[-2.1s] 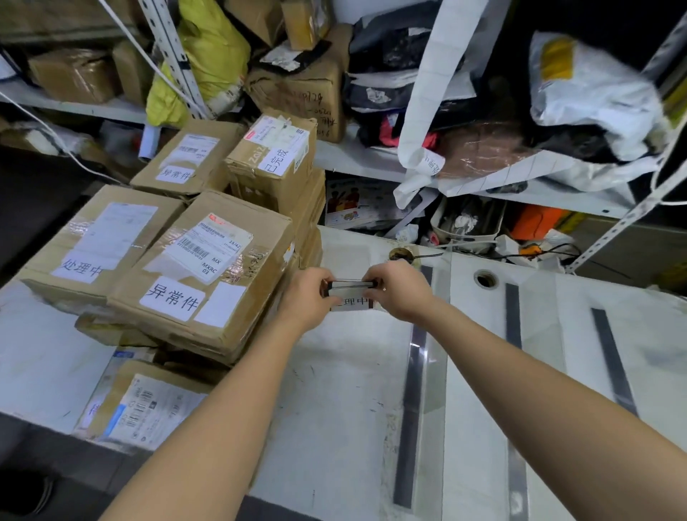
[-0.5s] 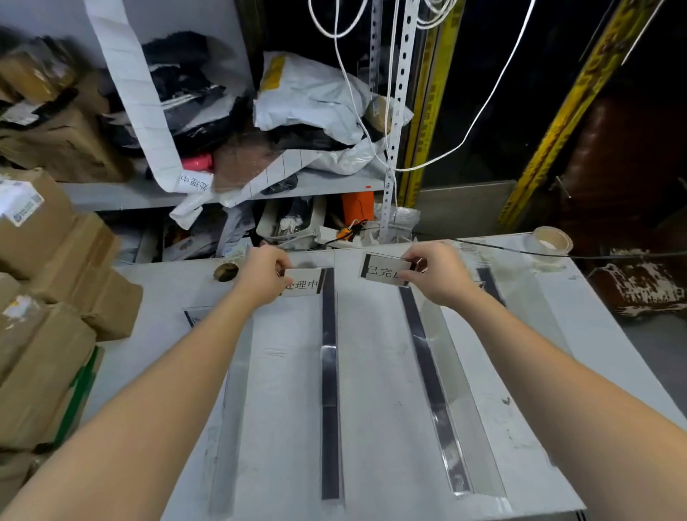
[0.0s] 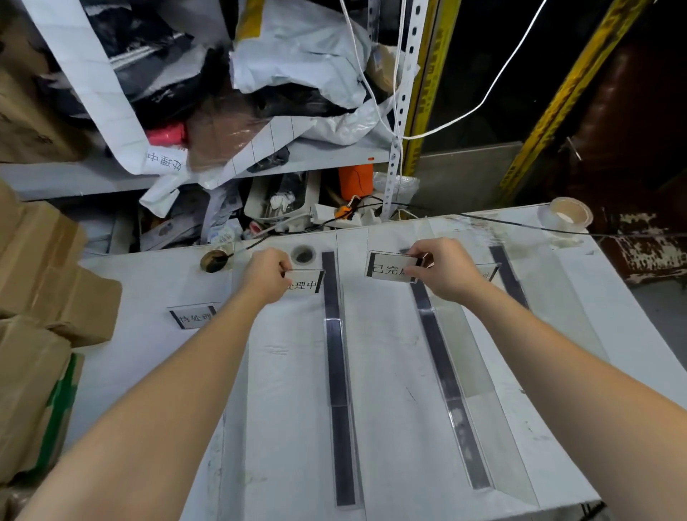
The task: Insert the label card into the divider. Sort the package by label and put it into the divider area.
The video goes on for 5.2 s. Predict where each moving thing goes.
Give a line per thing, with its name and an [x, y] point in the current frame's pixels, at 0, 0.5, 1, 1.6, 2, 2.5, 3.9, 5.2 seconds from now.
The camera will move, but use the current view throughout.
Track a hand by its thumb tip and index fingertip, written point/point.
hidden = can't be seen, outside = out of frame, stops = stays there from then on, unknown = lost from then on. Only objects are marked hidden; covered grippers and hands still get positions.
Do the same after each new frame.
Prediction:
label card marked 处理中: [302, 281] [296, 297] [296, 302] [292, 302] stops
label card marked 已完成: [392, 267] [381, 276] [376, 287] [381, 296] stops
large 异常件 box with blank sticker: [21, 376] [21, 376] [21, 376] [21, 376] [21, 376] [21, 376] outside [302, 315]
left hand: [285, 285]/[286, 278] [277, 297]/[282, 294] [274, 302]/[283, 299] [267, 298]/[277, 298] [279, 297]/[277, 276] [174, 285]/[157, 262] outside [274, 355]/[255, 313]
right hand: [406, 270]/[405, 268] [395, 279]/[393, 277] [391, 288]/[387, 288] [397, 294]/[391, 293] [383, 283]/[385, 266] [307, 264]/[309, 237] outside [352, 315]/[361, 321]

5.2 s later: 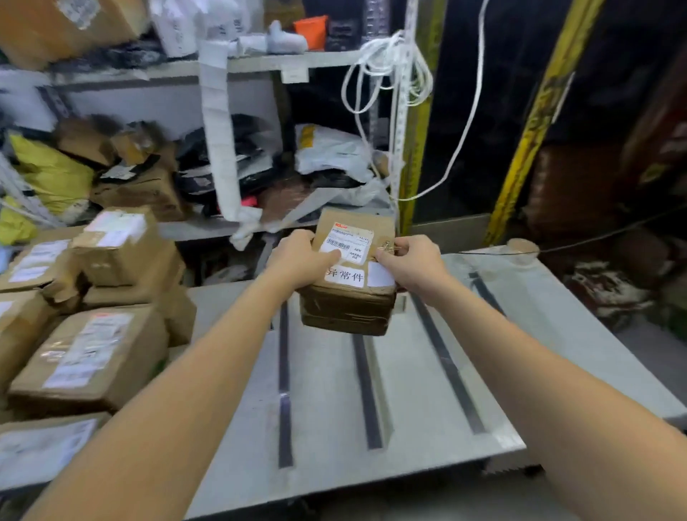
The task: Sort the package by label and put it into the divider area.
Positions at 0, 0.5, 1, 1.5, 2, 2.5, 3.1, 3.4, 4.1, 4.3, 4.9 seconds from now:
large 异常件 box with blank sticker: [350, 271] [513, 270] [511, 299] [513, 333] [504, 343] [509, 346] [506, 340] stops
处理中 box with long white label: [16, 333] [16, 333] [16, 333] [16, 333] [16, 333] [16, 333] [16, 333] [16, 333] [16, 333] [16, 333] outside
left hand: [350, 252]/[335, 249] [505, 245]/[490, 243] [524, 283]/[506, 276] [529, 324]/[525, 310] [515, 343]/[495, 337] [506, 329]/[484, 319] [387, 278]/[357, 268] [260, 299]/[230, 290] [23, 328]/outside outside outside
right hand: [380, 249]/[384, 257] [544, 249]/[538, 246] [550, 279]/[542, 271] [549, 316]/[538, 306] [539, 333]/[529, 326] [532, 324]/[526, 308] [438, 279]/[430, 256] [338, 287]/[334, 266] [131, 314]/[131, 291] [71, 332]/[74, 308] outside

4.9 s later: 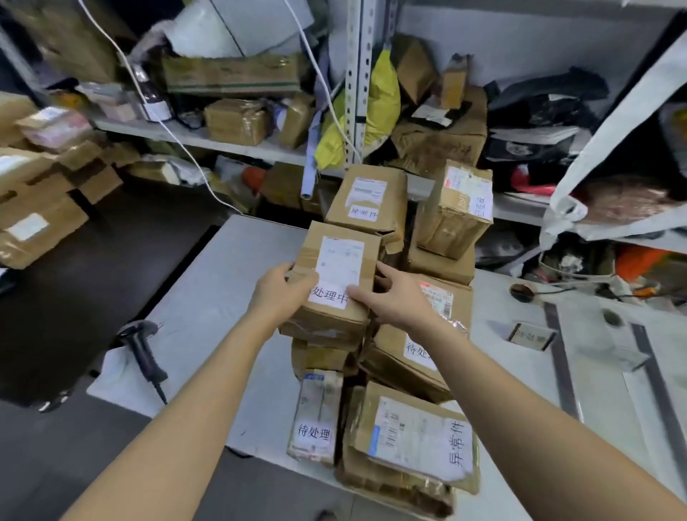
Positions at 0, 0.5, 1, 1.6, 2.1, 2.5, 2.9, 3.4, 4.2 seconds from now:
处理中 box with long white label: [333, 281] [345, 282] [534, 275] outside outside outside [671, 424] stops
left hand: [315, 274]/[306, 269] [332, 266]/[314, 263] [552, 253]/[506, 253] outside outside outside outside [664, 330]/[620, 296] [469, 191]/[440, 189]
right hand: [347, 286]/[361, 261] [368, 288]/[385, 261] [601, 288]/[594, 259] outside outside outside outside outside [484, 197]/[486, 204]

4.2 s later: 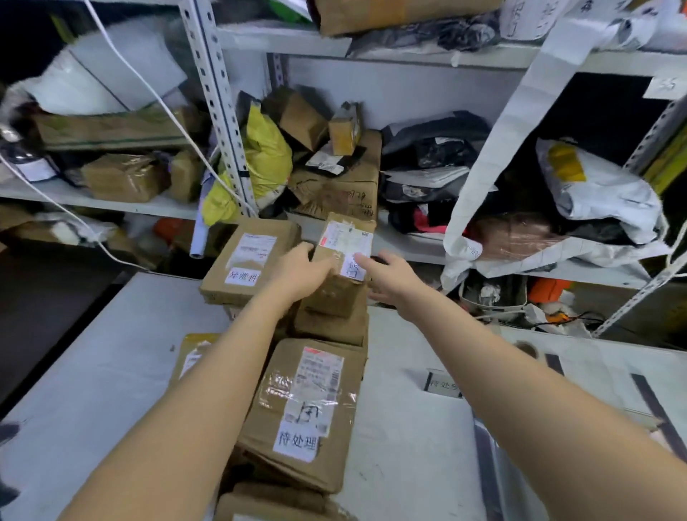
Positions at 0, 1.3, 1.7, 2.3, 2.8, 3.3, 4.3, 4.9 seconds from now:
small taped 已完成 box: [341, 261] outside outside outside outside stops
left hand: [336, 252]/[317, 247] outside outside outside outside [600, 409]/[565, 367] [260, 323]/[242, 306] [233, 276]/[221, 276]
right hand: [353, 256]/[368, 258] outside outside outside outside [641, 427]/[630, 375] [336, 321]/[343, 284] [251, 280]/[283, 265]

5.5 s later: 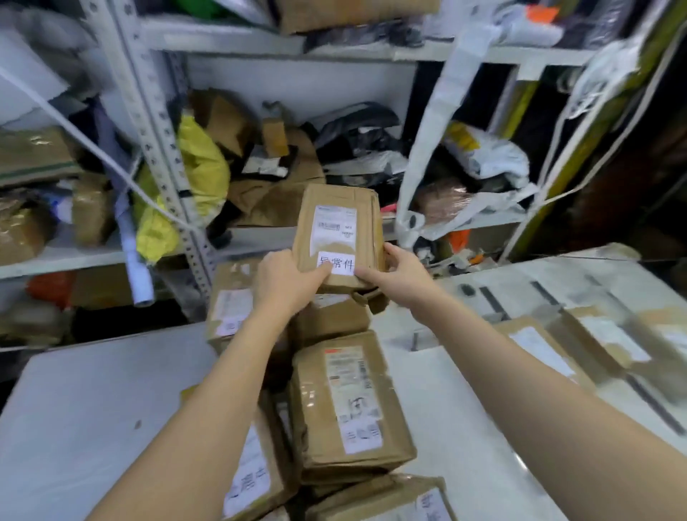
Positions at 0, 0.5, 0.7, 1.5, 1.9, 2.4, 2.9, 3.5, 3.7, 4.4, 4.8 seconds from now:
异常件 box with torn corner: [339, 241] [558, 260] [626, 278] outside [682, 323] stops
left hand: [336, 261]/[314, 264] [578, 276]/[534, 275] [651, 293]/[614, 290] outside outside outside outside/[658, 292] [557, 404]/[514, 362] [498, 422]/[452, 384] [343, 403]/[311, 388] [342, 399]/[306, 386]
right hand: [361, 266]/[375, 249] [600, 289]/[601, 274] [685, 305]/[673, 292] outside outside outside outside/[673, 290] [587, 363]/[550, 327] [534, 377]/[502, 340] [406, 393]/[387, 351] [380, 411]/[377, 371]

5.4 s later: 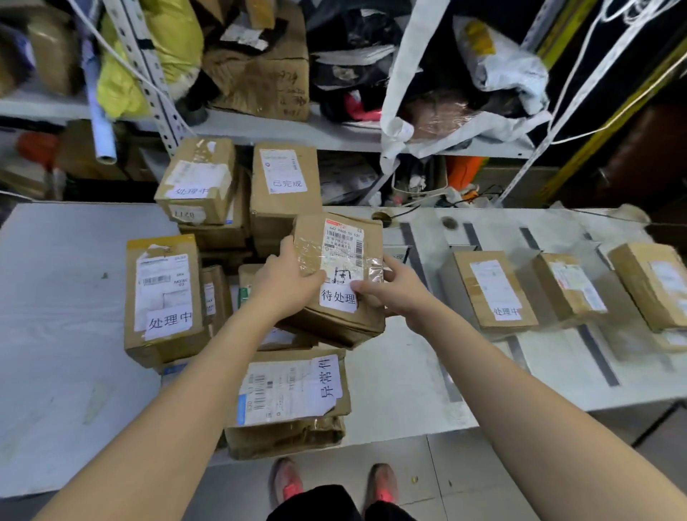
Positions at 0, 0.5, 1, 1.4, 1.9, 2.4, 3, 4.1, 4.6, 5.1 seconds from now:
taped 待处理 box: [337, 277] [407, 284] [403, 291] [412, 294] [410, 286] stops
small narrow 处理中 box: [198, 180] [198, 180] [198, 180] [198, 180] [198, 180] [201, 180] [213, 141] [502, 274] [504, 267] [504, 267]
left hand: [326, 270]/[300, 241] [410, 287]/[380, 261] [405, 300]/[375, 275] [407, 292]/[374, 270] [260, 226]/[229, 216] [165, 179]/[142, 178] [193, 151]/[184, 155] [525, 301]/[505, 287] [425, 229]/[399, 214] [255, 187]/[234, 179]
right hand: [357, 285]/[364, 261] [433, 290]/[435, 268] [427, 298]/[435, 274] [435, 273]/[432, 258] [346, 211]/[338, 198] [207, 174]/[225, 168] [222, 166]/[230, 155] [539, 304]/[539, 281] [462, 238]/[455, 216] [315, 193]/[321, 172]

